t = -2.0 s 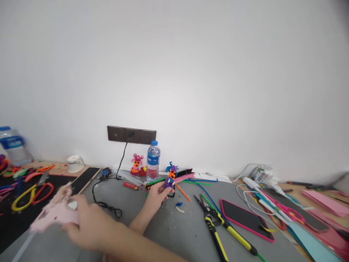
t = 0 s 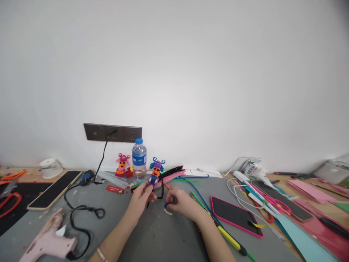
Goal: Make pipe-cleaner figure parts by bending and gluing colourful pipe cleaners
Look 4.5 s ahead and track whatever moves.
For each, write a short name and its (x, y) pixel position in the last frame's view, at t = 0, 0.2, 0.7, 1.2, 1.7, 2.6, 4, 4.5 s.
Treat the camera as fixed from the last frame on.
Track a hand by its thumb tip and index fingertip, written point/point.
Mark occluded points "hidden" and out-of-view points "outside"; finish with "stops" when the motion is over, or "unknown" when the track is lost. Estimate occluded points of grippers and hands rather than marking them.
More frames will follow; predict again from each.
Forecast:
purple, orange and blue figure: (156, 172) (155, 173) (154, 172) (154, 172) (154, 172) (153, 174) (149, 175) (150, 175)
small blue pipe-cleaner piece: (166, 206) (166, 206) (165, 204) (166, 204) (168, 194) (166, 187) (162, 188) (163, 188)
right hand: (171, 207)/(166, 205) (170, 207)/(166, 205) (170, 205)/(166, 204) (171, 204)/(169, 204) (172, 198)/(170, 195) (167, 190)/(168, 190) (164, 191)/(166, 194) (165, 191)/(162, 184)

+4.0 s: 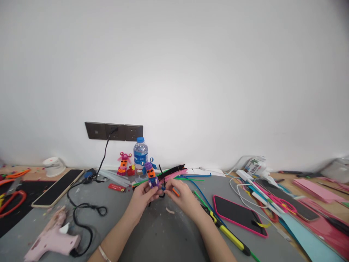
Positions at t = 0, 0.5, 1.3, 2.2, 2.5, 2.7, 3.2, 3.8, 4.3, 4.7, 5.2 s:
purple, orange and blue figure: (151, 174) (152, 174) (154, 175) (154, 174) (154, 174) (156, 174) (162, 179) (164, 181) (162, 179) (159, 178) (158, 177)
left hand: (160, 186)/(159, 184) (160, 186)/(158, 183) (162, 189)/(161, 186) (162, 188)/(161, 186) (162, 187)/(161, 185) (162, 188)/(161, 185) (167, 196)/(166, 193) (169, 200)/(168, 194) (167, 196)/(165, 192) (164, 192)/(163, 189) (165, 192)/(163, 188)
right hand: (166, 190)/(168, 193) (167, 189)/(163, 183) (167, 191)/(167, 189) (167, 188)/(169, 190) (171, 187)/(172, 190) (174, 184)/(176, 188) (170, 185)/(172, 190) (169, 189)/(173, 192) (176, 180)/(176, 182) (189, 171)/(194, 181) (192, 168)/(194, 180)

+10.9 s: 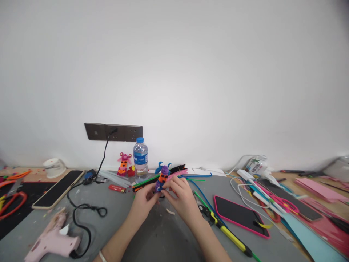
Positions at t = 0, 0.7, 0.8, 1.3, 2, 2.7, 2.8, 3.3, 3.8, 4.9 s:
left hand: (163, 192)/(164, 187) (162, 192)/(164, 188) (163, 192)/(164, 188) (163, 192)/(164, 189) (162, 192)/(164, 187) (162, 192)/(164, 189) (162, 192)/(164, 189) (162, 192)/(163, 189) (160, 188)/(160, 185) (168, 198)/(169, 196)
right hand: (164, 188)/(164, 190) (164, 187)/(164, 190) (164, 187)/(164, 190) (164, 187)/(164, 190) (164, 187)/(164, 190) (164, 188)/(164, 190) (164, 188)/(164, 190) (164, 187)/(164, 190) (169, 184)/(168, 184) (172, 182)/(172, 174)

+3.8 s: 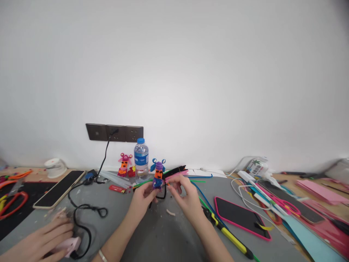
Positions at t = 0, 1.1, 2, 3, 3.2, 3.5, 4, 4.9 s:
purple, orange and blue figure: (159, 174) (168, 183) (168, 184) (118, 158) (117, 159) (113, 159) (111, 162) (114, 163)
left hand: (161, 189)/(161, 186) (168, 199)/(169, 197) (169, 199)/(169, 195) (122, 169)/(121, 166) (117, 170)/(115, 168) (113, 171)/(110, 170) (111, 173)/(109, 172) (114, 172)/(111, 172)
right hand: (169, 185)/(168, 184) (172, 183)/(173, 174) (172, 183)/(173, 175) (180, 175)/(184, 182) (180, 176)/(183, 184) (178, 177)/(180, 184) (178, 178)/(180, 183) (184, 173)/(182, 178)

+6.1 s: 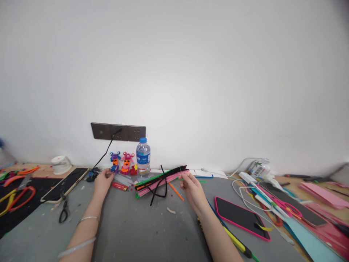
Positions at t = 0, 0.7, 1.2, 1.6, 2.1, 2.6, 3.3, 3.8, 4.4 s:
left hand: (114, 173)/(113, 170) (118, 172)/(111, 167) (116, 172)/(111, 169) (122, 169)/(122, 170) (160, 192)/(162, 187) (164, 195)/(163, 201) (141, 181)/(134, 192) (142, 190)/(134, 200) (143, 194)/(141, 194)
right hand: (182, 173)/(184, 179) (179, 175)/(182, 179) (178, 175)/(178, 183) (185, 172)/(186, 182) (173, 180)/(163, 189) (170, 180)/(165, 197) (183, 172)/(183, 179) (181, 174)/(182, 179) (180, 174)/(180, 179)

